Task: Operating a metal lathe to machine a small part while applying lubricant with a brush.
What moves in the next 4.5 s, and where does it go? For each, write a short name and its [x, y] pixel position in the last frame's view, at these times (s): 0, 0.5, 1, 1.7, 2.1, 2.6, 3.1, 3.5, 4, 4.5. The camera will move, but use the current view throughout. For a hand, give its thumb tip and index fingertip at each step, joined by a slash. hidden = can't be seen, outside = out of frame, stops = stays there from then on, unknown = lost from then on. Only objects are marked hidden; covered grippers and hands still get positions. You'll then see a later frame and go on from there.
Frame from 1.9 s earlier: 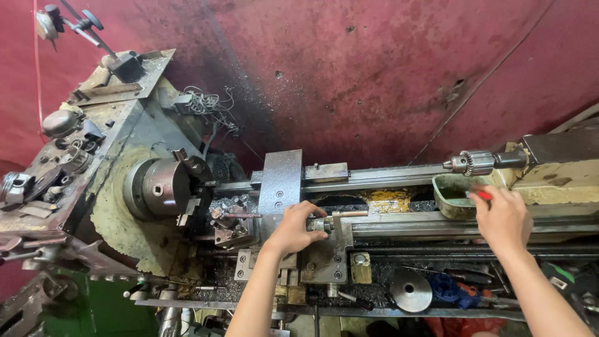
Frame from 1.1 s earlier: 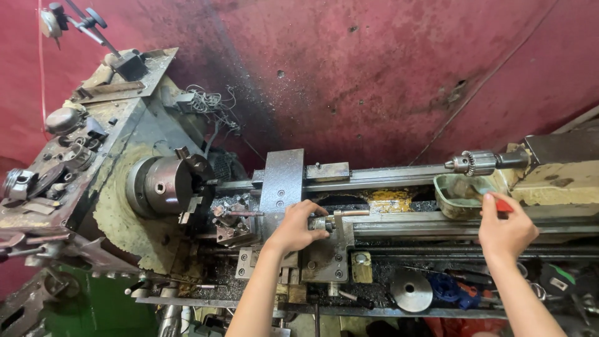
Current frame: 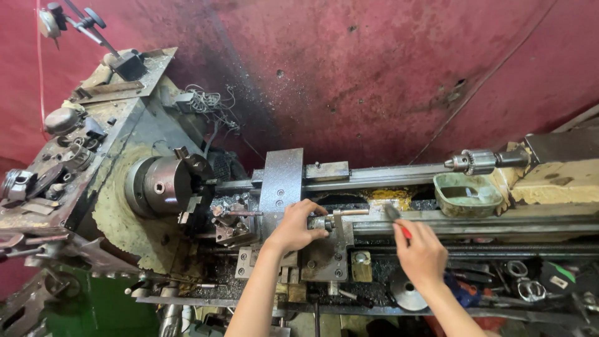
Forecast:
red-handled brush: [399, 223] [415, 220] [405, 223] [426, 218] [398, 220] [407, 214] [397, 217] [385, 217] [421, 208] [375, 214]
right hand: [396, 228]/[398, 222] [421, 220]/[420, 216] [405, 230]/[406, 223] [426, 219]/[427, 214] [395, 226]/[398, 219] [409, 215]/[410, 212] [396, 221]/[398, 216] [383, 216]/[383, 215] [421, 208]/[421, 209] [379, 212]/[376, 212]

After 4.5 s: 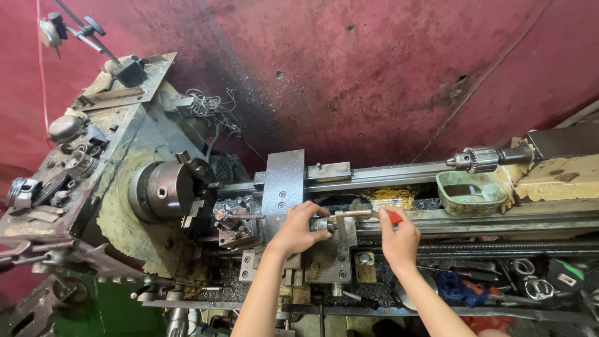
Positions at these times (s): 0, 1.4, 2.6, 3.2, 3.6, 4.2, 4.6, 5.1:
red-handled brush: [378, 214] [405, 219] [416, 218] [395, 219] [399, 220] [401, 220] [388, 220] [440, 221]
right hand: [382, 212]/[379, 212] [409, 217]/[407, 219] [422, 214]/[418, 214] [400, 222]/[397, 219] [404, 220]/[401, 219] [401, 224]/[401, 219] [393, 220]/[390, 218] [440, 224]/[441, 219]

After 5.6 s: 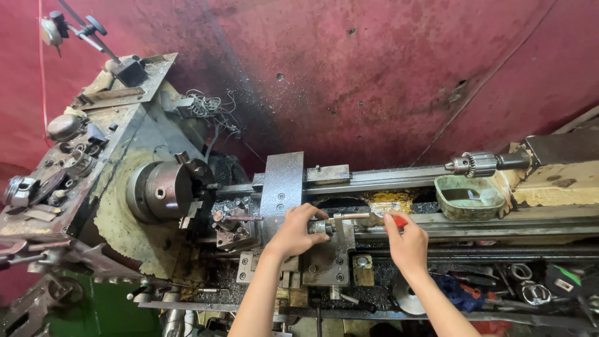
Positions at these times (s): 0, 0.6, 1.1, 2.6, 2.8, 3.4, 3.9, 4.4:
red-handled brush: [385, 220] [423, 208] [401, 218] [383, 244] [378, 244] [363, 247] [392, 235] [405, 238]
left hand: [328, 237]/[326, 220] [327, 241]/[325, 219] [328, 238]/[326, 220] [329, 237]/[327, 220] [328, 236]/[327, 220] [329, 237]/[327, 219] [328, 237]/[329, 217] [339, 213]/[333, 195]
right hand: [387, 216]/[384, 219] [422, 212]/[424, 209] [404, 216]/[402, 213] [380, 244]/[379, 239] [384, 243]/[380, 240] [369, 243]/[363, 241] [398, 235]/[394, 231] [415, 238]/[410, 235]

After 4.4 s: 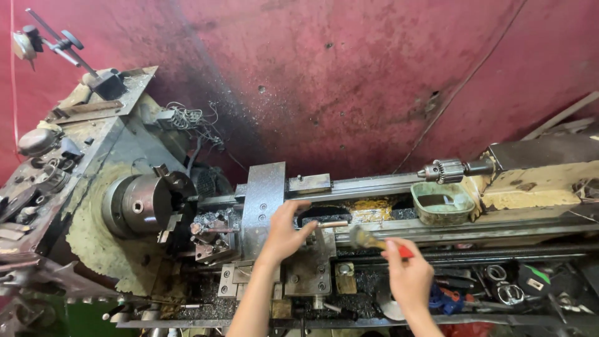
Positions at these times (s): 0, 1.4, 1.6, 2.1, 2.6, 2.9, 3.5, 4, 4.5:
red-handled brush: [382, 244] [468, 173] [487, 170] [482, 166] [474, 162] [476, 170] [510, 199] [457, 201] [455, 195]
left hand: [317, 222]/[311, 205] [450, 176]/[436, 160] [450, 177]/[436, 161] [445, 163]/[431, 166] [448, 184]/[435, 158] [449, 181]/[433, 159] [450, 179]/[435, 159] [449, 182]/[436, 167] [448, 181]/[436, 167]
right hand: [391, 244]/[387, 241] [475, 172]/[477, 170] [501, 164]/[501, 167] [493, 162]/[491, 162] [482, 160]/[483, 158] [488, 163]/[490, 164] [523, 196]/[520, 196] [457, 207]/[461, 201] [455, 203]/[460, 198]

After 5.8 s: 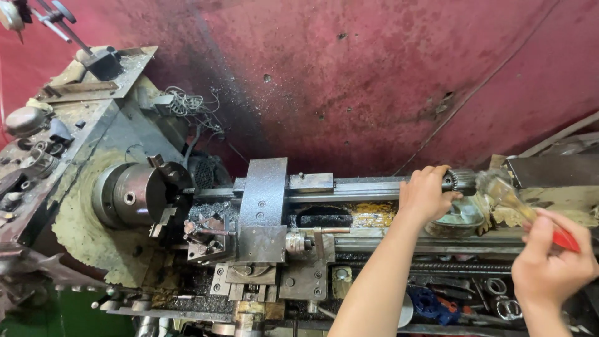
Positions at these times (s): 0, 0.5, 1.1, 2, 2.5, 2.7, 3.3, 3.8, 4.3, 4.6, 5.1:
red-handled brush: [528, 213] [516, 186] [512, 188] [511, 185] [511, 188] [490, 192] [513, 190] [519, 189] [527, 193] [514, 192] [505, 193]
right hand: [547, 216]/[546, 211] [525, 188]/[522, 187] [525, 190]/[521, 189] [520, 184]/[517, 183] [523, 186]/[520, 186] [502, 193]/[498, 192] [526, 189]/[523, 187] [530, 192]/[528, 187] [541, 195]/[538, 191] [527, 191]/[522, 189] [518, 191]/[519, 189]

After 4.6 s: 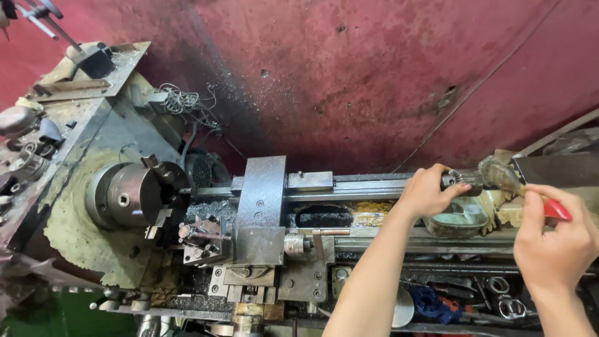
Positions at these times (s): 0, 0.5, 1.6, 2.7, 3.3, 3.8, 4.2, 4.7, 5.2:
red-handled brush: [524, 192] [514, 193] [528, 201] [529, 223] [520, 227] [512, 235] [473, 223] [469, 213] [410, 212]
left hand: [469, 186]/[449, 173] [467, 191]/[453, 170] [425, 169]/[427, 182] [469, 182]/[442, 160] [340, 209]/[335, 191] [323, 236]/[319, 217] [314, 248]/[308, 223] [315, 254]/[309, 227] [312, 242]/[308, 231]
right hand: [538, 191]/[533, 189] [529, 191]/[529, 188] [544, 205]/[539, 201] [541, 223]/[534, 221] [529, 228]/[523, 227] [522, 233]/[516, 234] [474, 227]/[473, 221] [470, 215]/[469, 210] [412, 217]/[409, 208]

